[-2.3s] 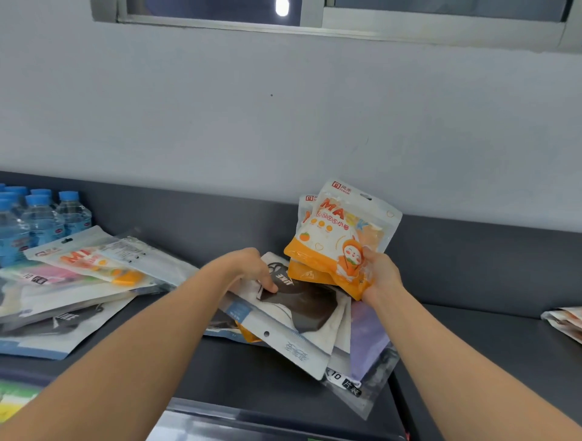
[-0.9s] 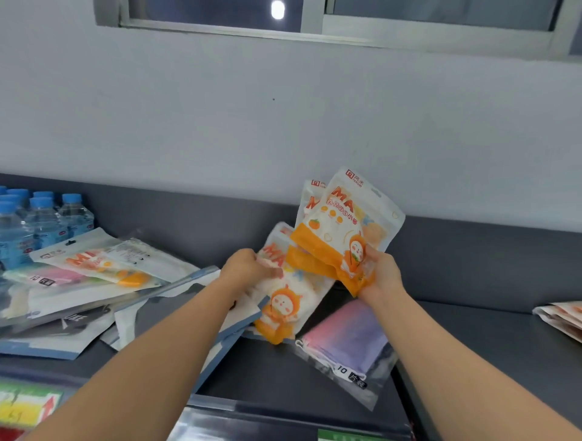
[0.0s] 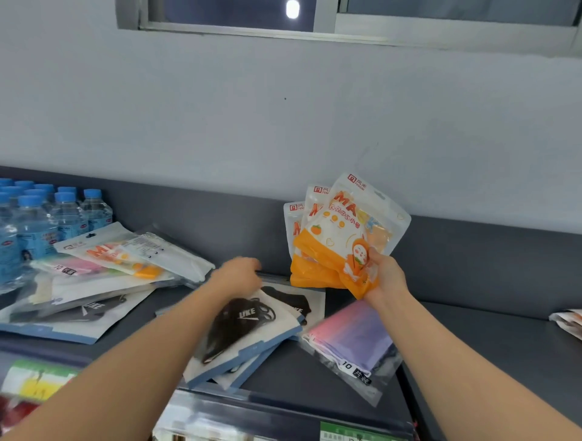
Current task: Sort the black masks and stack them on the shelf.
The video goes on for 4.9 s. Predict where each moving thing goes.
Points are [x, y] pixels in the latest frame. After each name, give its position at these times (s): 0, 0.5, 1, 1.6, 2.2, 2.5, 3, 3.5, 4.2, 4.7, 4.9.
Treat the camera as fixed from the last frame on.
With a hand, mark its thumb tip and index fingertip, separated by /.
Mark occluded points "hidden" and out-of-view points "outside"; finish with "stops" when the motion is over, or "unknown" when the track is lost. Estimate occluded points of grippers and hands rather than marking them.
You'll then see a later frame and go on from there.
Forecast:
bunch of orange children's mask packs: [346, 236] [332, 241] [336, 240] [334, 231] [349, 252] [334, 262] [321, 258] [349, 221] [516, 239] [519, 261] [514, 268]
stack of black mask packs: [241, 331] [235, 340] [236, 339] [239, 323] [275, 307] [277, 308] [289, 310] [280, 263] [494, 333] [461, 332] [484, 332]
left hand: [260, 279]/[258, 272] [233, 322]/[200, 296] [233, 324]/[209, 292] [234, 298]/[222, 263] [271, 270]/[238, 272] [254, 275]/[246, 276] [260, 294]/[262, 283] [240, 254]/[243, 245] [420, 306]/[424, 299] [396, 311]/[392, 305] [412, 308]/[413, 304]
right hand: [363, 248]/[356, 250] [350, 253]/[342, 253] [354, 253]/[347, 253] [350, 245]/[342, 244] [367, 261]/[358, 261] [352, 269]/[346, 271] [341, 268]/[333, 268] [379, 237]/[374, 235] outside outside outside

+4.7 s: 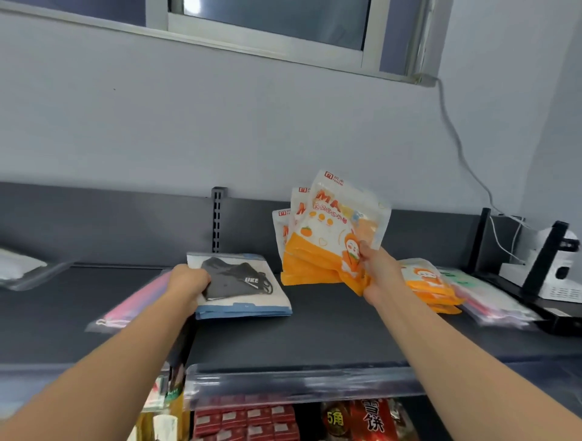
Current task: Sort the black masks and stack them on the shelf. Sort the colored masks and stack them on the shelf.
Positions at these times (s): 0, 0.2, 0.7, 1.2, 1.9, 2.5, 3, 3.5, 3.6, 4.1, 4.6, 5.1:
bunch of orange children's mask packs: [334, 233] [333, 239] [353, 246] [397, 243] [326, 283] [328, 293] [346, 290] [346, 290] [346, 290] hidden hidden hidden
stack of black mask packs: [239, 286] [255, 284] [267, 300] [267, 300] [267, 300] [267, 300] [267, 300] [267, 300] [267, 300] [267, 300] hidden hidden
pink and purple mask pack: [136, 303] [136, 303] [136, 303] [136, 303] [136, 303] [136, 303] [136, 303] [133, 293] [129, 276] [48, 265] [21, 250] [7, 203]
white face mask pack with green label: [23, 268] [23, 268] [23, 268] [23, 268] [23, 268] [23, 268] [23, 268] [23, 268] [23, 268] [23, 268] outside outside
left hand: [206, 280]/[205, 275] [220, 276]/[221, 272] [267, 262]/[248, 251] [394, 247]/[384, 244] [337, 264]/[311, 266] [327, 257]/[315, 267] [156, 304]/[149, 293] [117, 301]/[99, 293] [105, 288]/[91, 278] outside outside outside
right hand: [357, 241]/[352, 242] [358, 246]/[352, 247] [377, 251]/[373, 253] [436, 233]/[430, 239] [369, 265]/[373, 270] [361, 259]/[363, 261] [224, 287]/[224, 288] [145, 290]/[159, 278] [134, 276]/[153, 269] [67, 265]/[83, 243] [43, 252]/[51, 237] [23, 226]/[22, 219]

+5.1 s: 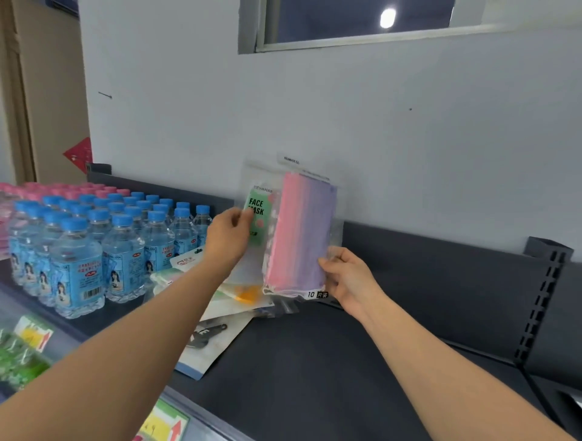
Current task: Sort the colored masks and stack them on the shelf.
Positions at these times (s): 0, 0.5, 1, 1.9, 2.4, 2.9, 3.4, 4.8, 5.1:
pink and purple mask pack: [302, 235] [305, 271] [290, 277] [271, 296] [275, 337] [283, 342] [285, 345] [307, 342] [303, 350]
white face mask pack with green label: [256, 223] [268, 267] [252, 263] hidden hidden hidden hidden hidden hidden
pink and green mask pack: [166, 277] [166, 277] [191, 262] [239, 230] [274, 285] [282, 288] [284, 294] [277, 269] [270, 277]
white face mask pack with blue print: [196, 306] [196, 306] [196, 306] [196, 306] [196, 306] [207, 310] [171, 274] [310, 275] [304, 283]
beige face mask pack with green label: hidden hidden hidden hidden hidden hidden [189, 314] [163, 309] [189, 309]
orange children's mask pack: [227, 282] [221, 275] [230, 306] stops
left hand: [250, 207]/[252, 227] [256, 289]/[243, 265] [212, 277]/[206, 262] [237, 245]/[225, 267] [231, 295]/[253, 278] [216, 332]/[180, 303] [155, 276]/[140, 270] [227, 294]/[213, 273] [216, 316]/[181, 289]
right hand: [318, 263]/[319, 257] [326, 275]/[329, 267] [314, 283]/[309, 280] [294, 300]/[296, 299] [277, 298]/[289, 295] [289, 302]/[294, 297] [290, 305]/[293, 302] [310, 288]/[319, 269] [307, 296]/[309, 281]

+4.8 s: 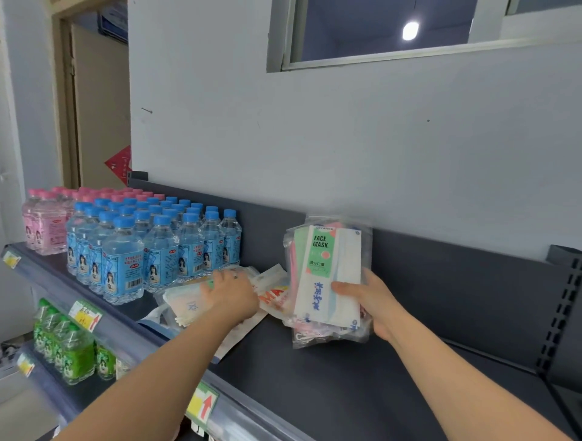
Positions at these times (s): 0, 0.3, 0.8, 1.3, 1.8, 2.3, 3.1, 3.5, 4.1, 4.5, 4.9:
pink and purple mask pack: [326, 335] [322, 342] [303, 350] [295, 354] [304, 361] [297, 358] hidden hidden hidden hidden hidden
pink and green mask pack: [298, 268] [292, 276] [273, 309] [270, 314] [282, 310] [278, 311] [285, 301] [323, 289] [510, 326] outside outside
white face mask pack with blue print: [329, 275] [327, 283] [304, 298] hidden hidden hidden hidden hidden hidden hidden hidden
beige face mask pack with green label: [195, 300] [217, 302] [245, 240] [308, 302] [323, 305] [319, 305] [331, 297] [386, 304] outside outside hidden
single black mask pack: [223, 335] [223, 335] [223, 335] [223, 335] [223, 335] [233, 340] [228, 336] [239, 335] [388, 374] outside outside
orange children's mask pack: hidden hidden [219, 292] [219, 292] [237, 290] [230, 285] [225, 282] stops
left hand: [252, 291]/[239, 271] [241, 310]/[210, 284] [233, 227]/[227, 235] [281, 276]/[269, 284] [241, 297]/[214, 292] [228, 301]/[198, 279] [198, 295]/[211, 293] [198, 291]/[213, 287] [323, 330]/[342, 321] [521, 386]/[556, 382] outside
right hand: [329, 287]/[338, 271] [326, 294]/[328, 281] [307, 305]/[306, 300] [307, 306]/[306, 303] [323, 311]/[321, 306] [320, 311]/[318, 311] [327, 304]/[324, 298] [373, 303]/[372, 291] outside outside outside

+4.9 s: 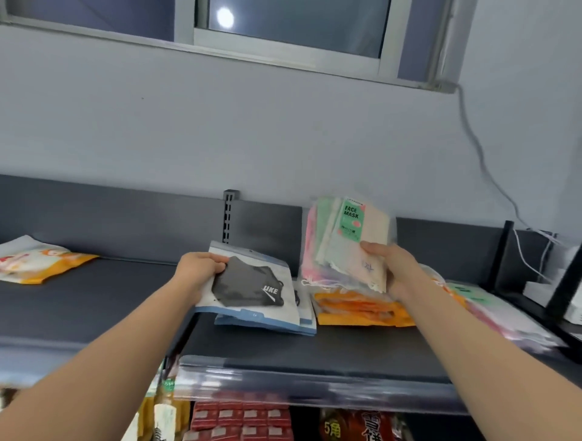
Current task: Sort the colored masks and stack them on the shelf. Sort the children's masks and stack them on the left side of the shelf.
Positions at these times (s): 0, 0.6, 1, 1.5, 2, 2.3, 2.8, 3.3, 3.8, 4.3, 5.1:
pink and green mask pack: [318, 238] [370, 225] [439, 247] hidden hidden hidden hidden hidden hidden hidden hidden
beige face mask pack with green label: [358, 244] [412, 244] [486, 259] [509, 285] [502, 287] [495, 287] stops
single black mask pack: [250, 286] [259, 296] stops
orange children's mask pack: [41, 261] [41, 261] [41, 261] [41, 261] [41, 261] [41, 261] [41, 261] [41, 261] [41, 261] [22, 264] [13, 223]
orange children's mask pack: outside outside outside outside outside outside outside outside outside outside [7, 253]
left hand: [221, 271]/[230, 265] [400, 249]/[388, 243] [473, 262]/[458, 255] [506, 294]/[470, 296] [481, 287]/[459, 285] [404, 273]/[394, 275] [249, 273]/[237, 279] [79, 294]/[62, 306] outside outside outside
right hand: [356, 248]/[357, 242] [408, 243]/[405, 244] [494, 267]/[493, 268] [521, 293]/[518, 293] [512, 276]/[502, 271] [437, 262]/[429, 253] [300, 268]/[294, 258] [161, 285]/[159, 275] [23, 296]/[39, 279] [35, 259]/[57, 257] outside/[43, 237]

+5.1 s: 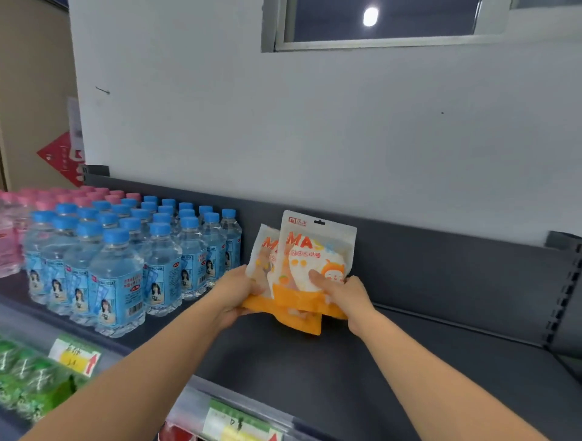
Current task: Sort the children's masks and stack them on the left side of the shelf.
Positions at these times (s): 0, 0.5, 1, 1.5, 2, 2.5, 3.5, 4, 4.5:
orange children's mask pack: [315, 264] [398, 272] outside outside outside hidden hidden hidden hidden
orange children's mask pack: [271, 282] [378, 287] outside outside outside outside outside outside outside
left hand: [261, 294]/[270, 276] [373, 290]/[371, 272] outside outside outside outside outside outside outside
right hand: [308, 271]/[330, 278] [411, 294]/[415, 283] outside outside outside outside outside outside outside

